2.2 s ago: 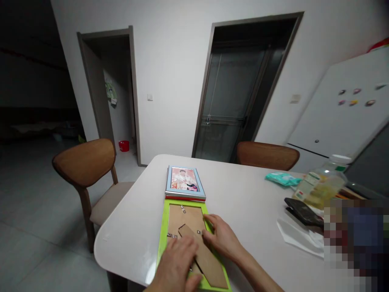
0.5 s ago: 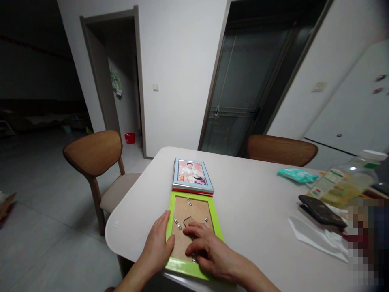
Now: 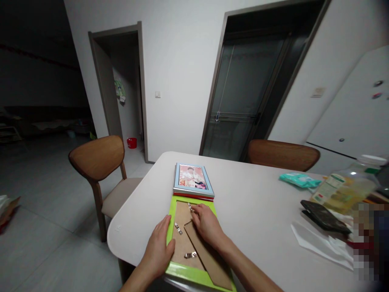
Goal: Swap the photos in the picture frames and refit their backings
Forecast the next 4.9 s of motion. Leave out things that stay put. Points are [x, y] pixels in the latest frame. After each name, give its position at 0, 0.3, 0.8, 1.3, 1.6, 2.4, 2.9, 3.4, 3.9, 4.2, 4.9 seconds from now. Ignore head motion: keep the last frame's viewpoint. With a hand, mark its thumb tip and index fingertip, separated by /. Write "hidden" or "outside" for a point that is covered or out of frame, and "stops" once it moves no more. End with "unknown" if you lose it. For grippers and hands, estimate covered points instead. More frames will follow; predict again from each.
green picture frame: [196, 237] [196, 237] [196, 237] [196, 237] [198, 239] [210, 245] [211, 248] [207, 245] stops
brown backing board of green frame: [194, 236] [194, 236] [194, 237] [167, 227] [145, 228] stops
photo of woman in yellow dress with beige card back: hidden hidden hidden [200, 240] [200, 240] [177, 227] [176, 236] [175, 233] [201, 226] [216, 243] [207, 239]
left hand: [170, 240]/[170, 217] [170, 241]/[170, 218] [173, 240]/[171, 218] [158, 220]/[160, 219] [134, 222]/[134, 219] [169, 237]/[170, 213] [156, 251]/[157, 232] [166, 256]/[183, 240] [192, 240]/[187, 221] [187, 269]/[190, 241] [194, 281]/[196, 256]
right hand: [193, 214]/[190, 212] [190, 209]/[186, 206] [200, 244]/[195, 229] [202, 225]/[201, 212] [222, 236]/[220, 216] [228, 230]/[232, 214] [232, 235]/[233, 221] [214, 235]/[209, 224] [217, 221]/[212, 212] [228, 231]/[219, 215] [219, 224]/[219, 217]

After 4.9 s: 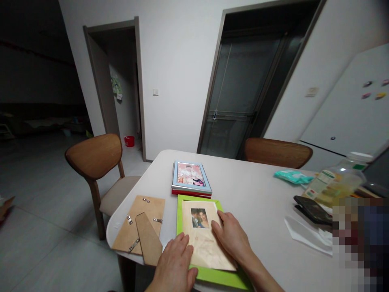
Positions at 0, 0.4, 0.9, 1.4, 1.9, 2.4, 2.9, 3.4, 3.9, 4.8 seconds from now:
brown backing board of green frame: [141, 224] [141, 224] [140, 225] [142, 226] [203, 233] [200, 229] stops
photo of woman in yellow dress with beige card back: [205, 234] [204, 234] [200, 235] [266, 228] stops
left hand: [193, 273]/[194, 250] [203, 282]/[201, 247] [158, 280]/[165, 238] [129, 253]/[135, 236] [197, 268]/[200, 250] [194, 283]/[193, 261] [192, 279]/[191, 262] [195, 279]/[192, 262] [192, 279]/[193, 262] [190, 280]/[191, 262]
right hand: [216, 220]/[216, 212] [215, 226]/[213, 222] [197, 233]/[194, 225] unknown

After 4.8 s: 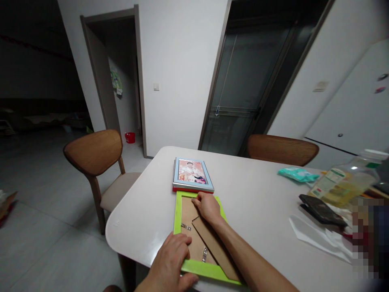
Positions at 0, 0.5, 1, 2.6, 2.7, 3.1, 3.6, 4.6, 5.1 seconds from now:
green picture frame: [202, 232] [203, 234] [224, 225] [267, 231] stops
brown backing board of green frame: [201, 230] [202, 230] [215, 222] hidden hidden hidden hidden hidden hidden
light blue picture frame: [192, 173] [192, 173] [192, 173] [193, 173] [195, 176] [199, 211] [192, 238] [192, 243] [192, 243]
left hand: [191, 280]/[192, 262] [192, 279]/[193, 261] [227, 280]/[213, 244] [184, 197]/[182, 183] [187, 196]/[185, 186] [183, 200]/[177, 186] [164, 234]/[162, 210] [164, 238]/[165, 214] [164, 238]/[164, 214]
right hand: [194, 198]/[196, 201] [214, 199]/[213, 200] [224, 222]/[215, 214] [208, 183]/[209, 178] unknown

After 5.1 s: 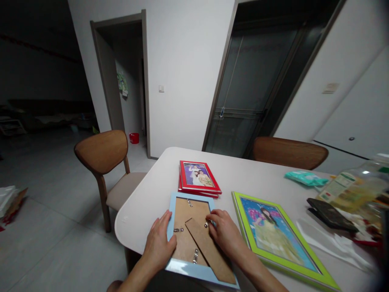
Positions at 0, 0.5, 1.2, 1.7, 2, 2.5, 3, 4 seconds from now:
light blue picture frame: [199, 235] [199, 235] [199, 235] [199, 235] [199, 235] [199, 235] [199, 235] [210, 234]
brown backing board of blue frame: [198, 233] [198, 233] [198, 233] [198, 233] [198, 233] [206, 230] [154, 218] [152, 218]
pink portrait photo with beige card back: hidden hidden hidden hidden hidden hidden [206, 233] [177, 214]
left hand: [171, 235]/[171, 212] [171, 234]/[171, 213] [171, 235]/[171, 212] [175, 237]/[176, 215] [176, 237]/[177, 215] [187, 233]/[182, 217] [147, 209]/[146, 214] [167, 221]/[169, 204]
right hand: [209, 222]/[203, 221] [178, 224]/[176, 228] [200, 260]/[192, 261] [196, 207]/[194, 207] [194, 205]/[192, 203] [211, 236]/[204, 222] [220, 224]/[219, 211] [228, 220]/[230, 205]

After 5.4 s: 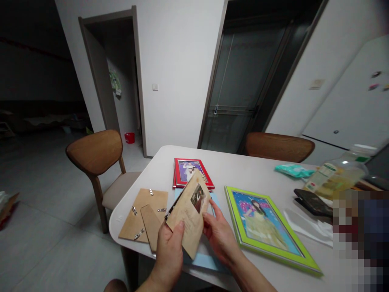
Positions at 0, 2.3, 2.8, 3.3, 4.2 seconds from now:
brown backing board of blue frame: [146, 215] [144, 206] [199, 219] [196, 220] [194, 221]
pink portrait photo with beige card back: [189, 213] [199, 215] hidden hidden hidden
right hand: [204, 210]/[208, 198] [166, 232]/[159, 210] [214, 239]/[204, 227] [212, 244]/[202, 230] [200, 267]/[191, 246]

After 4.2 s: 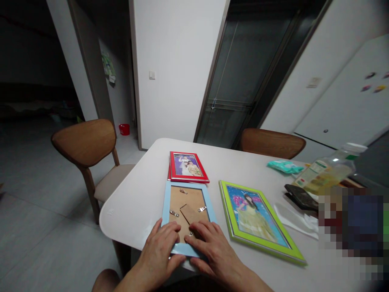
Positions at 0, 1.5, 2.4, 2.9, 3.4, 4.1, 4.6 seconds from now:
light blue picture frame: [190, 216] [190, 216] [190, 216] [190, 216] [198, 208] [260, 209] [264, 212]
brown backing board of blue frame: [189, 214] [189, 214] [189, 214] [189, 214] [197, 206] hidden hidden
left hand: [181, 257]/[182, 245] [178, 255]/[179, 246] [177, 256]/[178, 245] [181, 259]/[179, 244] [190, 246]/[182, 242] [242, 225]/[238, 224] [200, 207]/[199, 200]
right hand: [192, 261]/[183, 240] [176, 219]/[172, 215] [175, 204]/[174, 205] [182, 186]/[184, 186] [216, 204]/[208, 203] [274, 204]/[271, 195] [229, 185]/[226, 177]

